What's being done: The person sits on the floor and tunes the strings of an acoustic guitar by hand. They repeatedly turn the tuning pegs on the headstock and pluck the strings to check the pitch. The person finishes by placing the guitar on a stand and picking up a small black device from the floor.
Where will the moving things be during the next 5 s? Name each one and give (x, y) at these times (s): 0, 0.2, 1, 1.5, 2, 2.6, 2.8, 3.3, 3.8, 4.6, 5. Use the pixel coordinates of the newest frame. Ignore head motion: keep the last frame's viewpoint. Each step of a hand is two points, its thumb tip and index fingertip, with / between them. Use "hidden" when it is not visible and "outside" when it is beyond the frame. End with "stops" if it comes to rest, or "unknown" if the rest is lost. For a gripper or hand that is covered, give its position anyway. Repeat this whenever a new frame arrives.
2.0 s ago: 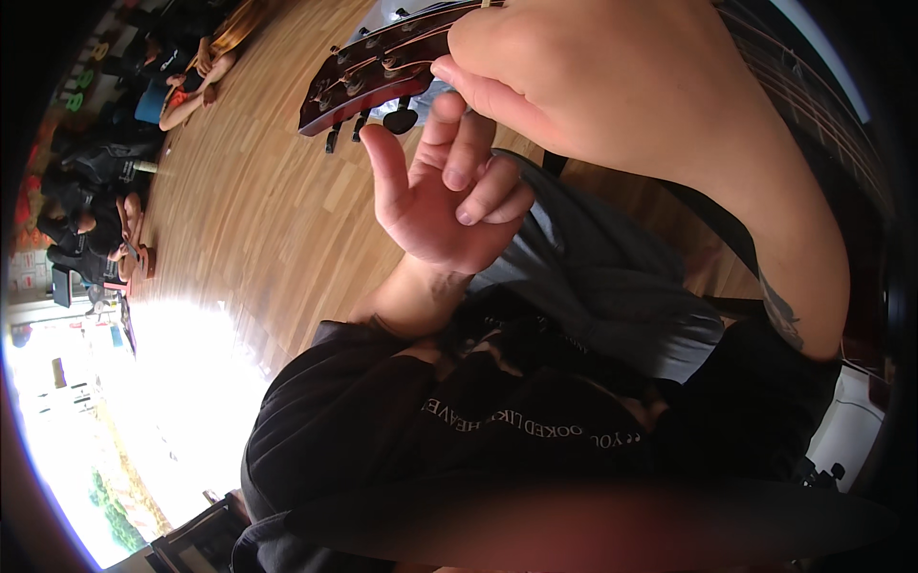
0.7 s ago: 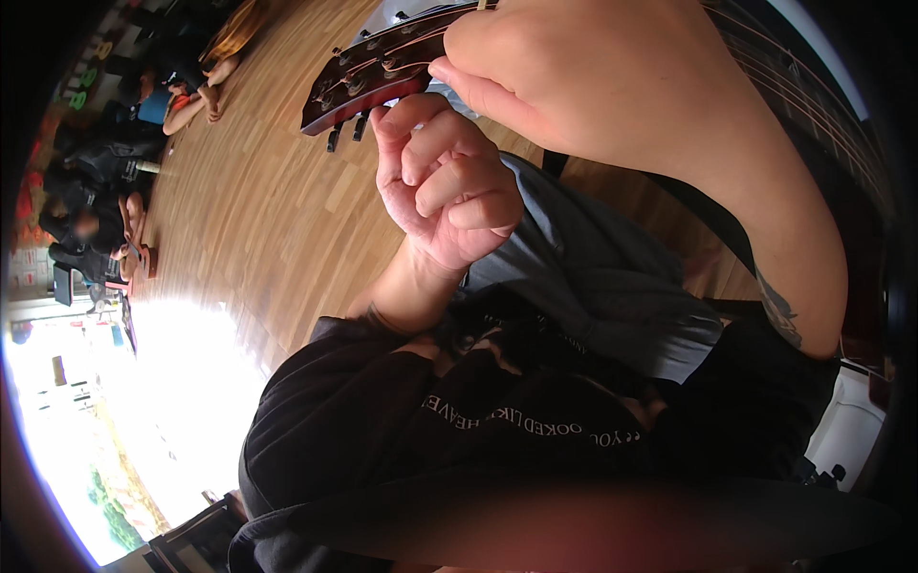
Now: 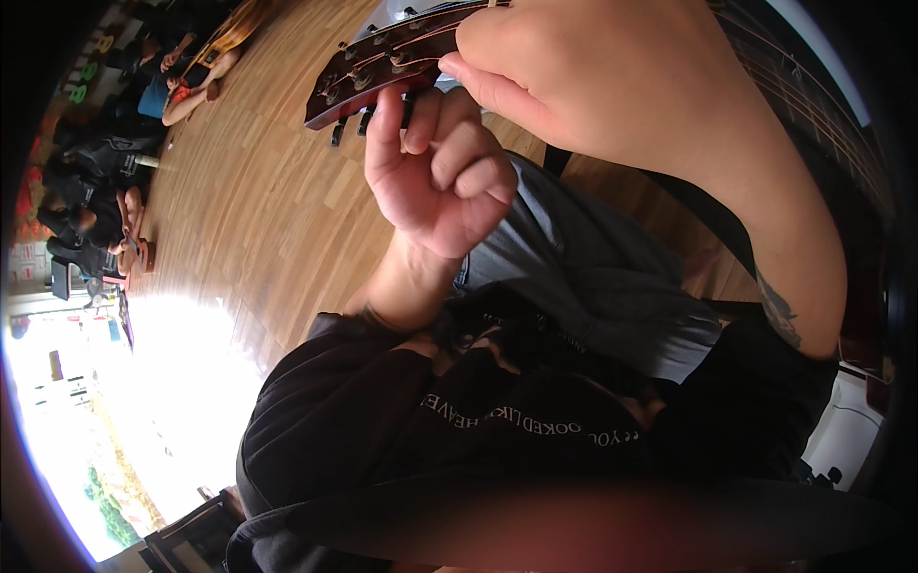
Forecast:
acoustic guitar: (399, 54) (400, 54) (398, 53) (405, 53) (397, 50) (395, 54) (397, 51) (390, 48) (382, 47) (377, 40) (378, 38)
left hand: (367, 90)/(401, 146) (375, 94)/(407, 146) (366, 108)/(417, 126) (380, 105)/(404, 142) (364, 95)/(389, 154) (373, 85)/(401, 160) (379, 102)/(405, 146) (361, 86)/(397, 149) (358, 89)/(382, 143) (361, 93)/(361, 125) (350, 97)/(387, 135)
right hand: (519, 66)/(552, 59) (522, 71)/(552, 64) (523, 70)/(566, 66) (523, 72)/(557, 67) (529, 70)/(560, 57) (516, 61)/(554, 60) (524, 66)/(565, 63) (505, 69)/(526, 53) (485, 65)/(487, 63) (507, 67)/(510, 58) (494, 56)/(516, 41)

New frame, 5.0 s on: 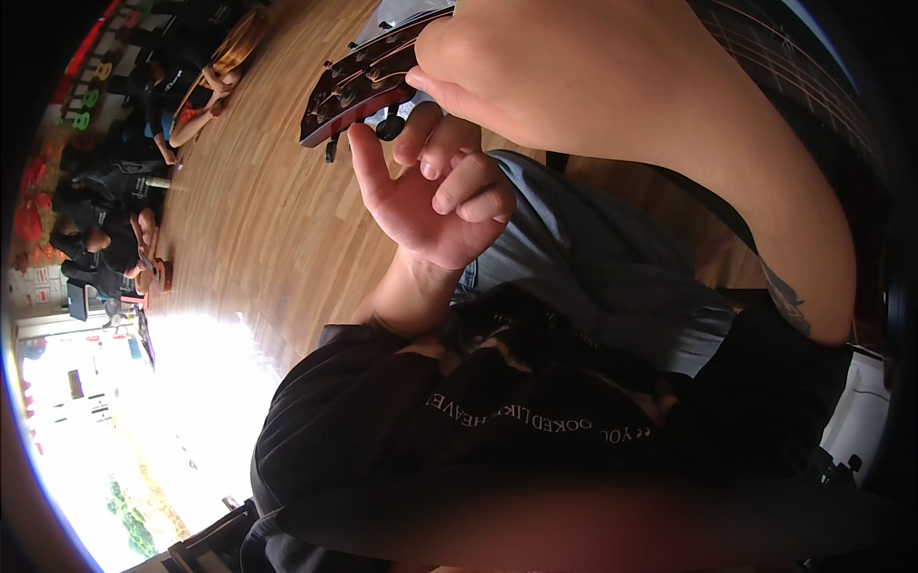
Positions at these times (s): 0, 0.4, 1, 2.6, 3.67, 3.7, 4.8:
left hand: (354, 125)/(391, 159) (378, 122)/(334, 152) (365, 113)/(420, 160) (473, 143)/(466, 137) (412, 146)/(382, 121) (412, 149)/(385, 122) (402, 113)/(464, 141)
right hand: (480, 81)/(500, 63) (493, 72)/(511, 64) (489, 58)/(512, 55) (491, 83)/(522, 72) (457, 75)/(528, 69) (456, 75)/(528, 69) (491, 79)/(534, 73)

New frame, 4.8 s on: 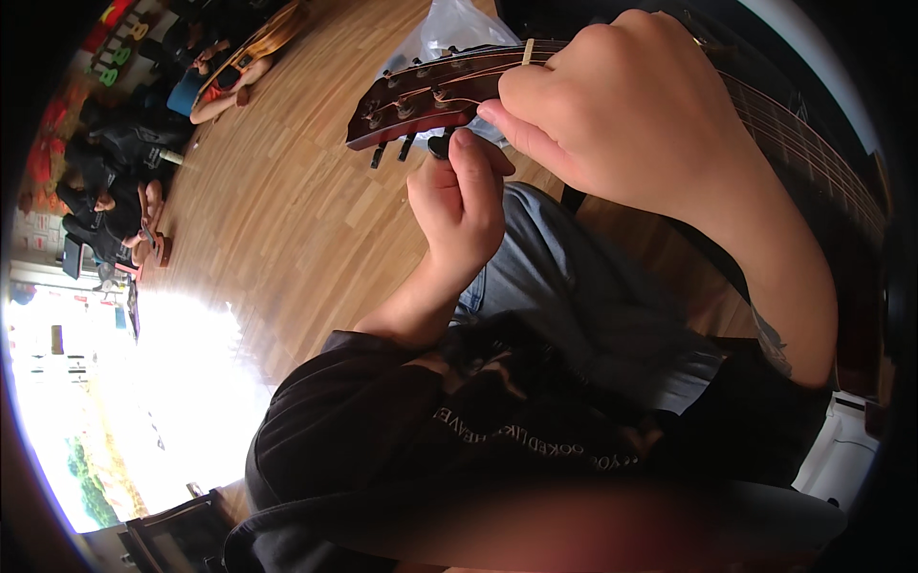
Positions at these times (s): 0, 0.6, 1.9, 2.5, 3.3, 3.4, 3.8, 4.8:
acoustic guitar: (440, 90) (434, 93) (442, 95) (443, 101) (454, 105) (454, 104) (439, 108) (474, 90)
left hand: (453, 132)/(503, 168) (447, 151)/(427, 141) (451, 149)/(443, 135) (461, 152)/(422, 136) (482, 165)/(466, 140) (489, 166)/(469, 150) (462, 146)/(438, 151) (485, 148)/(458, 143)
right hand: (549, 118)/(587, 119) (546, 125)/(577, 123) (498, 115)/(566, 118) (541, 123)/(590, 132) (595, 77)/(685, 103) (595, 74)/(684, 102) (584, 76)/(665, 92) (617, 66)/(692, 97)

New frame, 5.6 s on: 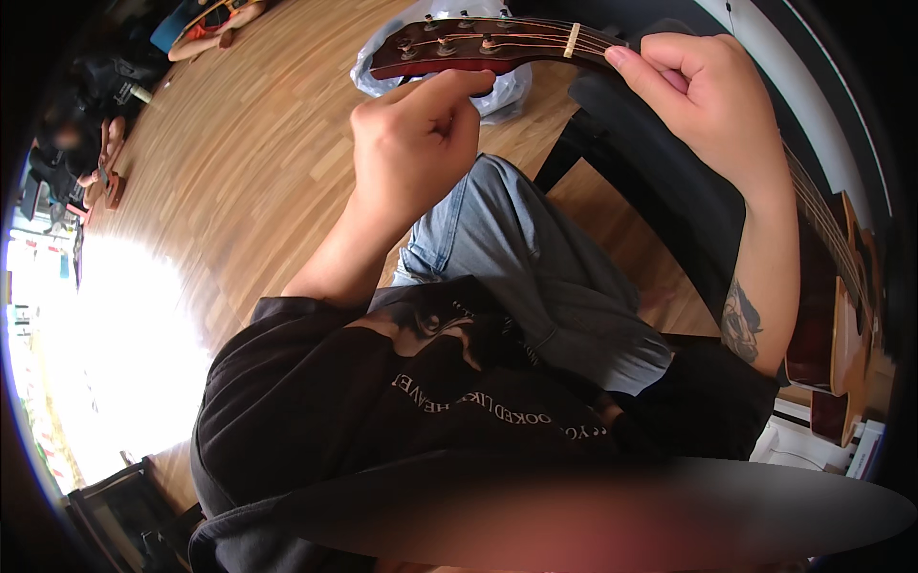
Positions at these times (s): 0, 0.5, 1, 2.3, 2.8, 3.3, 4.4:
left hand: (464, 92)/(474, 81) (484, 87)/(474, 83) (483, 91)/(462, 99) (493, 85)/(473, 82) (475, 98)/(476, 78) (471, 98)/(474, 79) (485, 94)/(481, 77)

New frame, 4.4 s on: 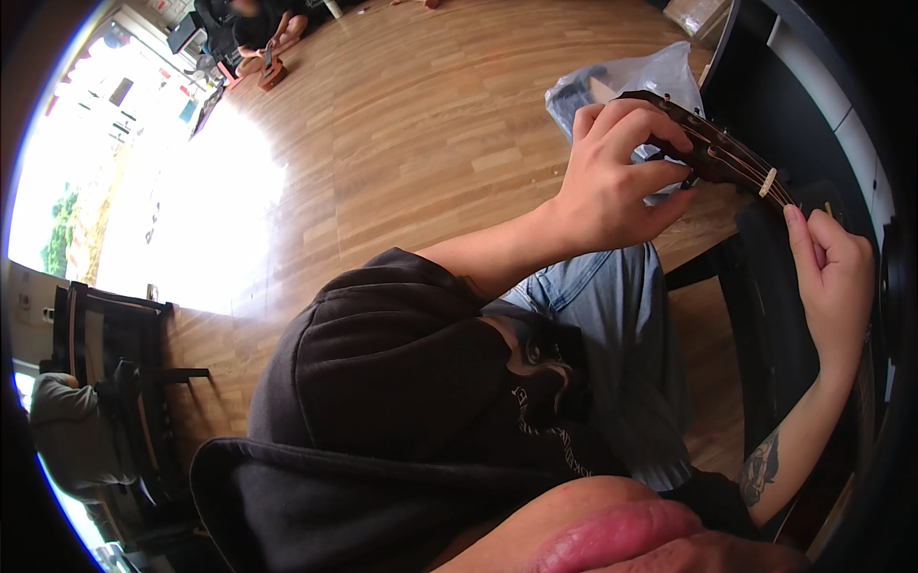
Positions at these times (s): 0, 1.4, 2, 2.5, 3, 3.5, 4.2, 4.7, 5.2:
left hand: (683, 190)/(689, 176) (671, 188)/(696, 187) (687, 196)/(693, 179) (679, 195)/(692, 175) (688, 199)/(682, 172) (690, 198)/(689, 182) (690, 181)/(673, 170) (671, 178)/(665, 167) (683, 186)/(685, 185)
right hand: (795, 208)/(816, 254) (798, 209)/(819, 260) (795, 206)/(817, 257) (791, 203)/(813, 253) (790, 203)/(813, 252) (787, 206)/(814, 256) (790, 212)/(811, 260) (783, 193)/(820, 250) (796, 197)/(827, 255)

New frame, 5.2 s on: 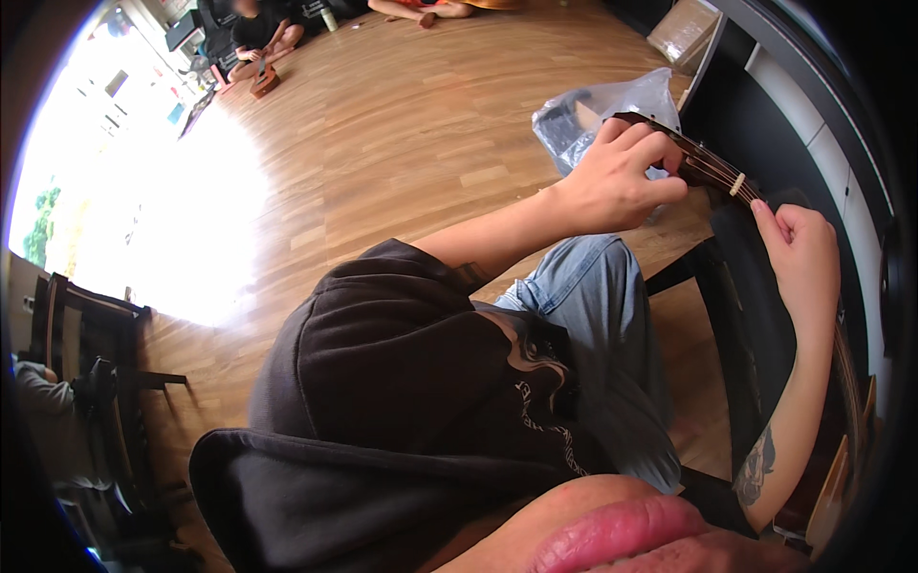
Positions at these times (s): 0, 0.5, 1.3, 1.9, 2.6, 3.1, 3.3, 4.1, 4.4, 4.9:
acoustic guitar: (696, 160) (702, 167) (703, 167) (700, 167) (693, 162) (693, 163) (687, 158) (691, 162) (695, 165) (840, 402)
left hand: (666, 196)/(669, 195) (658, 202)/(675, 204) (670, 200)/(677, 193) (667, 199)/(672, 193) (683, 208)/(674, 194) (668, 203)/(670, 199) (667, 204)/(653, 186) (674, 192)/(661, 176) (657, 179)/(647, 169) (665, 199)/(673, 190)
right hand: (764, 202)/(794, 248) (763, 204)/(791, 255) (765, 205)/(793, 254) (763, 206)/(789, 255) (763, 209)/(787, 255) (763, 207)/(787, 254) (759, 205)/(785, 251) (757, 212)/(771, 246) (743, 214)/(759, 217) (755, 229)/(770, 224)

